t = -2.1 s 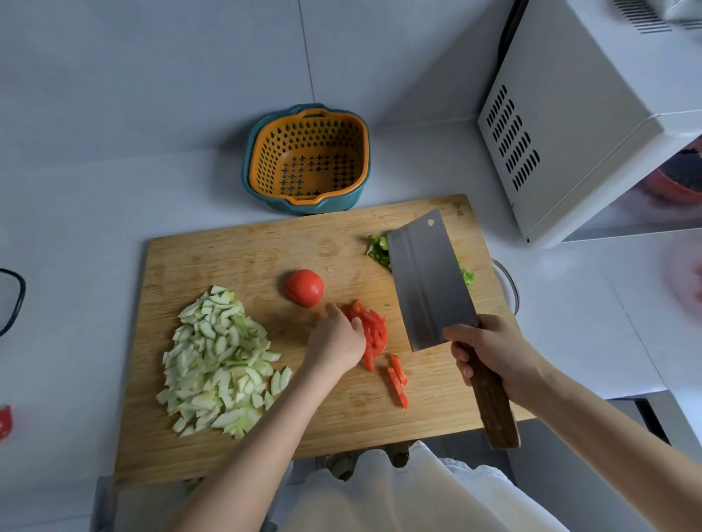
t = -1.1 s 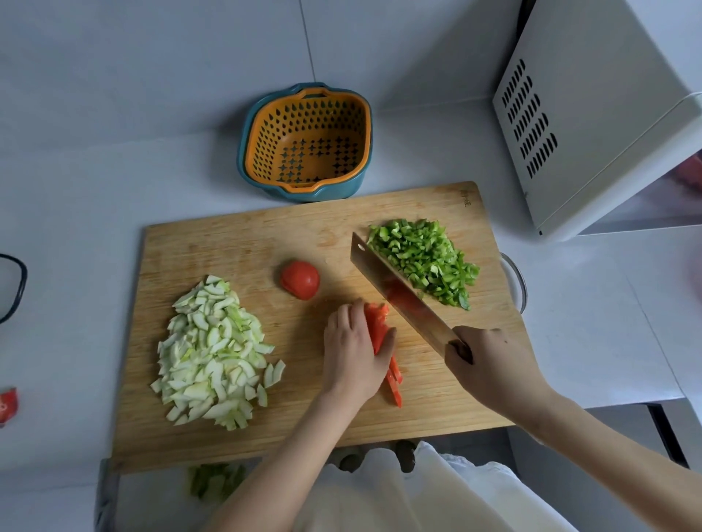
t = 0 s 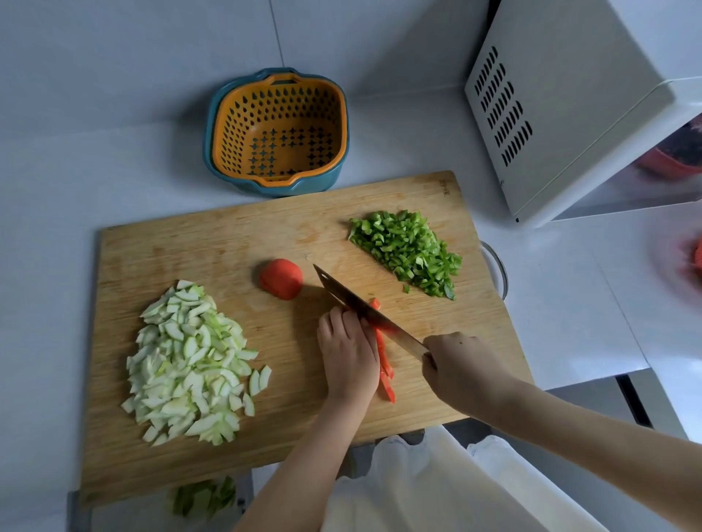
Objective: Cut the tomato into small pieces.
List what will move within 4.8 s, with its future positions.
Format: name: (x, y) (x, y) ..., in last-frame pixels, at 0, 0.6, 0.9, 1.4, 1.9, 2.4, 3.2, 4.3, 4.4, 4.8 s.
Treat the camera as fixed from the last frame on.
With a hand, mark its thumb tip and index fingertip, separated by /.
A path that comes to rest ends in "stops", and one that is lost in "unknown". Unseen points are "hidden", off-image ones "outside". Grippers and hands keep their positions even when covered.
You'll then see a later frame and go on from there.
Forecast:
steel cleaver with wooden handle: (389, 327) (396, 340) (368, 322) (389, 343) (376, 320) (352, 327) (351, 325) (368, 352) (366, 353) (361, 331)
sliced tomato strips: (376, 338) (373, 334) (374, 333) (367, 330) (366, 331) (366, 326) (366, 324) (365, 330) (365, 330) (363, 335)
left hand: (357, 318)/(355, 320) (354, 326)/(347, 326) (354, 325)/(351, 331) (340, 333)/(342, 334) (342, 335)/(339, 331) (339, 335)/(343, 340) (340, 341)/(343, 342) (326, 361)/(330, 361) (326, 362)/(332, 364) (324, 359)/(328, 357)
right hand: (423, 347)/(433, 367) (436, 355)/(446, 376) (403, 346)/(413, 364) (433, 356)/(448, 378) (412, 344)/(428, 370) (395, 347)/(403, 361) (381, 346)/(391, 361) (401, 368)/(405, 377) (404, 367)/(410, 377) (390, 359)/(402, 374)

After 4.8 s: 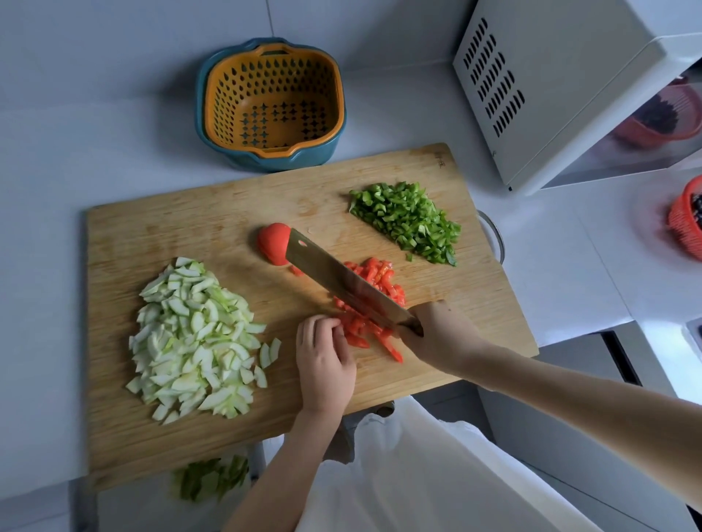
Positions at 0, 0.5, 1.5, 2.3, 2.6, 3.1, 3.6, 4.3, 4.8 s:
steel cleaver with wooden handle: (370, 298) (354, 318) (348, 321) (410, 284) (416, 297) (413, 316) (389, 341) (376, 231) (312, 214)
sliced tomato strips: (371, 304) (370, 299) (369, 299) (354, 285) (373, 313) (373, 313) (379, 280) (368, 304) (368, 304)
left hand: (334, 328)/(337, 326) (333, 337)/(340, 336) (347, 354)/(348, 356) (392, 317)/(383, 302) (367, 290)/(364, 288) (267, 240)/(270, 239) (388, 289)/(386, 285) (299, 258)/(279, 217) (300, 239)/(273, 231)
right hand: (401, 322)/(412, 337) (393, 332)/(407, 344) (387, 345)/(404, 362) (410, 325)/(423, 344) (423, 330)/(438, 343) (481, 349)/(467, 331) (450, 318)/(442, 321) (405, 248)/(428, 265) (344, 223)/(355, 233)

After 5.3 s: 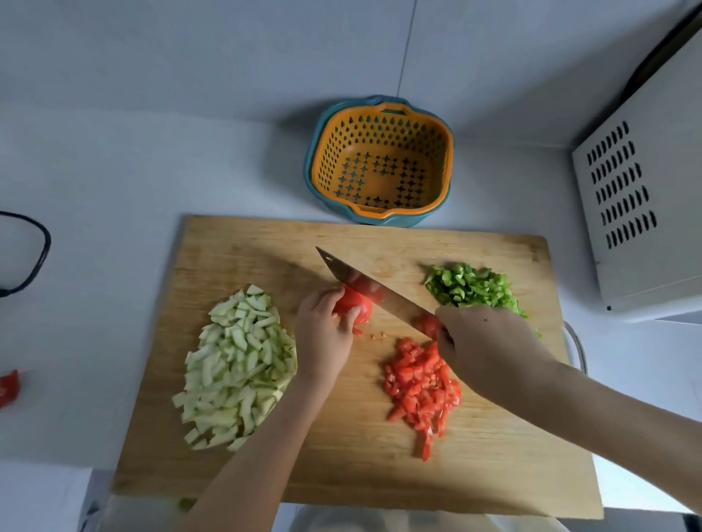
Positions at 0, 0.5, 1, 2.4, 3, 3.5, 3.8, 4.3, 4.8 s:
steel cleaver with wooden handle: (400, 307) (362, 280) (376, 299) (341, 282) (409, 296) (400, 289) (378, 291) (391, 301) (362, 278)
left hand: (355, 308)/(342, 292) (358, 308)/(337, 297) (355, 308)/(340, 309) (345, 311)/(341, 307) (355, 309)/(372, 280) (371, 303)/(347, 283) (372, 315)/(345, 288) (358, 299)/(356, 282) (355, 301)/(350, 280)
right hand: (436, 320)/(448, 336) (396, 304)/(404, 320) (411, 315)/(417, 331) (368, 310)/(372, 324) (439, 328)/(454, 354) (432, 314)/(437, 332) (411, 321)/(414, 334) (423, 324)/(430, 342) (389, 302)/(396, 314)

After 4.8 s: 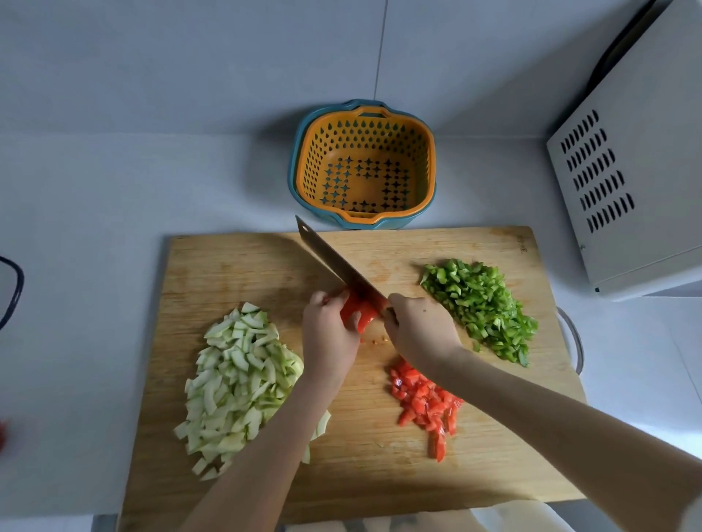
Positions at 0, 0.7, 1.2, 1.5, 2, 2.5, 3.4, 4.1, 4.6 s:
steel cleaver with wooden handle: (360, 285) (367, 298) (372, 293) (355, 286) (376, 309) (344, 288) (360, 314) (398, 283) (430, 345)
red tomato half: (359, 310) (357, 309) (347, 298) (347, 297) (341, 303) (350, 297) (353, 297) (354, 297) (385, 343)
left hand: (353, 309)/(346, 287) (355, 308)/(350, 301) (339, 295)/(331, 276) (340, 295)/(332, 279) (333, 297)/(336, 295) (331, 304)/(336, 300) (331, 311)/(335, 309) (328, 286)/(314, 251) (372, 349)/(366, 319)
right hand: (389, 307)/(397, 318) (401, 319)/(406, 333) (406, 311)/(411, 328) (388, 309)/(393, 322) (405, 326)/(417, 348) (378, 310)/(383, 322) (397, 332)/(401, 347) (432, 301)/(442, 322) (469, 388)/(489, 393)

